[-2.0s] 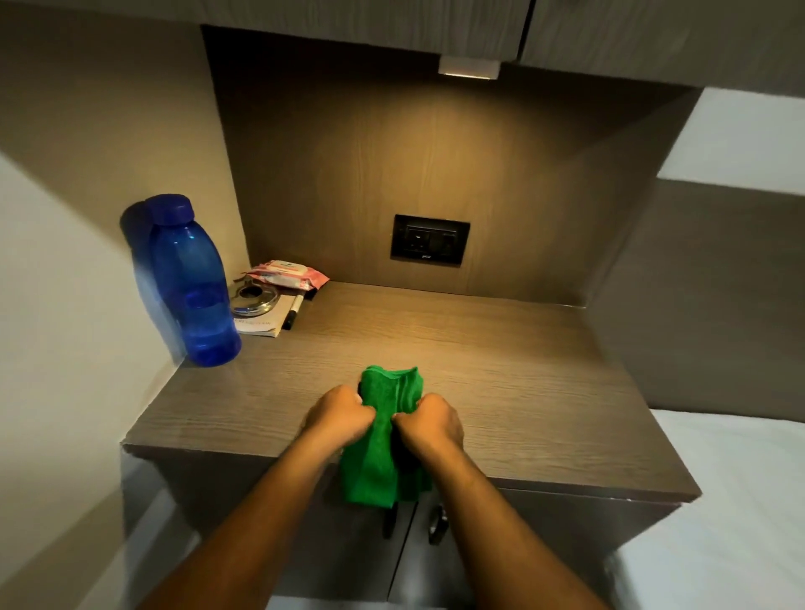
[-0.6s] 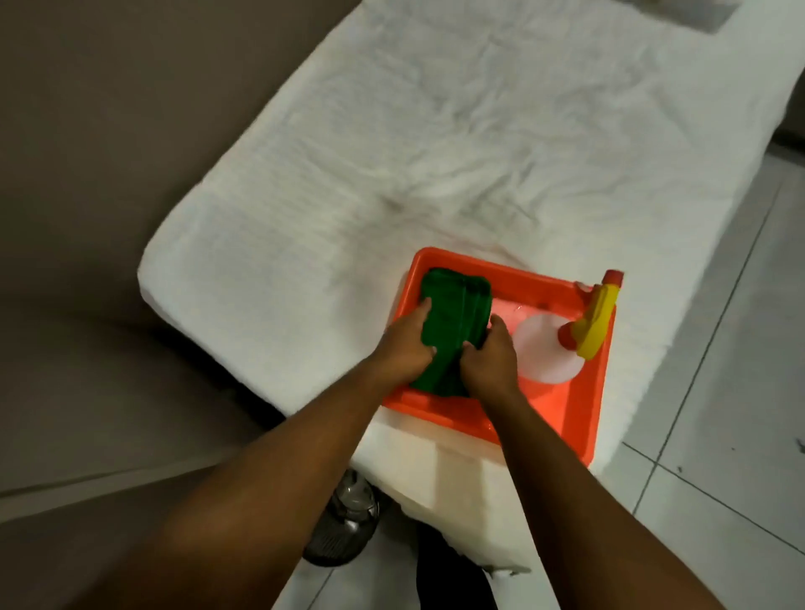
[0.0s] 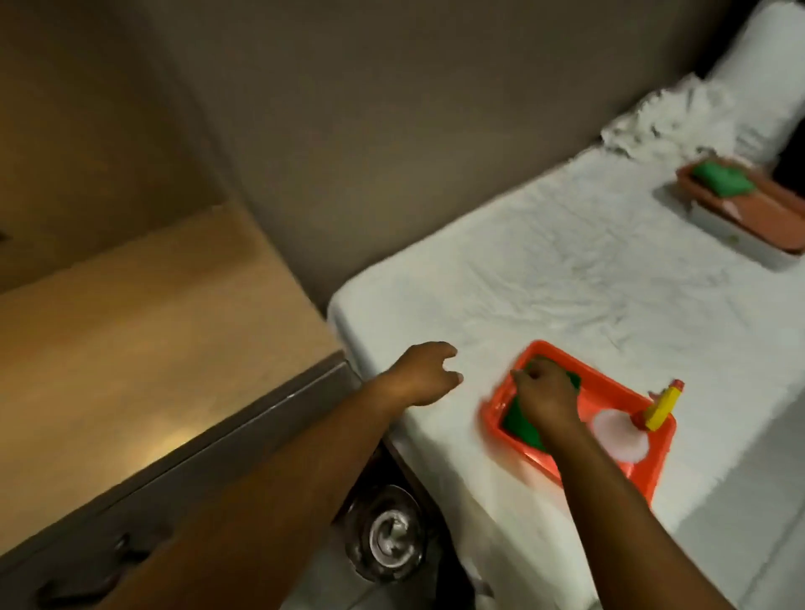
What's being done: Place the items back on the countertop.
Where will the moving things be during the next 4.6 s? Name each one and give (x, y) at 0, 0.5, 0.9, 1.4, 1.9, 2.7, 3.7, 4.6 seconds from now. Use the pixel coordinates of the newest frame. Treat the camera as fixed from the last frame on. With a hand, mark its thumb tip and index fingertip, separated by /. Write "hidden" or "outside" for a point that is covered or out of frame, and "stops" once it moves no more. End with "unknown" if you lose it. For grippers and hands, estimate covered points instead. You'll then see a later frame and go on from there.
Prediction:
blue water bottle: outside outside outside outside outside (133, 196) (95, 282) (95, 282)
left hand: (463, 374)/(453, 348) outside outside outside outside (67, 209)/(130, 222) outside outside
right hand: (514, 371)/(519, 372) outside outside outside outside (54, 178)/(138, 141) outside outside

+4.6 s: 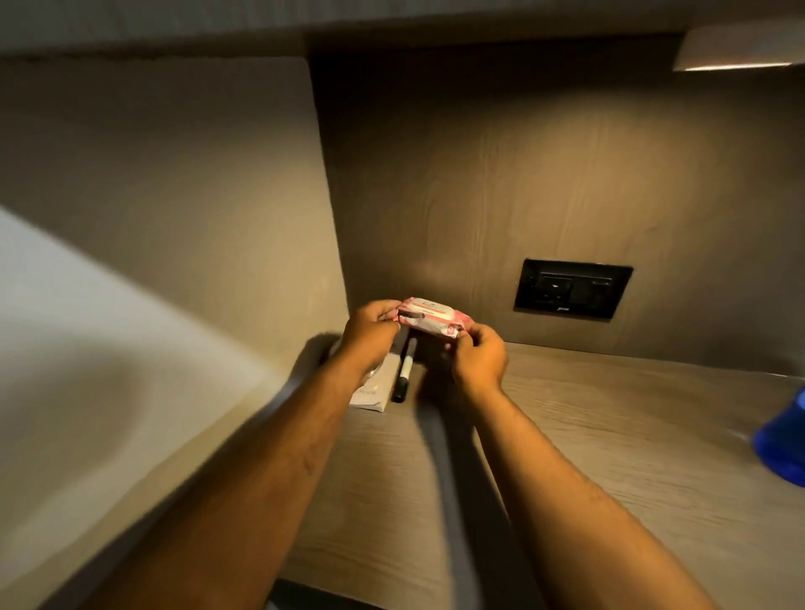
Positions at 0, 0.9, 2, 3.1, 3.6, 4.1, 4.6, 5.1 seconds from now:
pink wet wipes pack: (430, 317) (559, 384) stops
round steel ashtray: (355, 361) (355, 361) (365, 358) (456, 393) (448, 393) stops
black and white marker: (405, 370) (405, 370) (409, 366) (758, 523) (759, 539) stops
white paperback book: (380, 375) (380, 375) (380, 375) (380, 375) (380, 375) (356, 357) (467, 374) (550, 529)
left hand: (394, 325)/(400, 305) (523, 405)/(539, 395) (374, 383)/(361, 362) (469, 436)/(450, 383) (356, 401)/(341, 382) (331, 410)/(329, 385) (452, 461)/(424, 412) outside/(506, 554)
right hand: (465, 336)/(457, 327) (601, 411)/(590, 403) (403, 386)/(410, 387) (758, 549)/(794, 549) (378, 409)/(390, 414) (363, 385)/(362, 384) (501, 438)/(490, 434) (596, 603)/(599, 594)

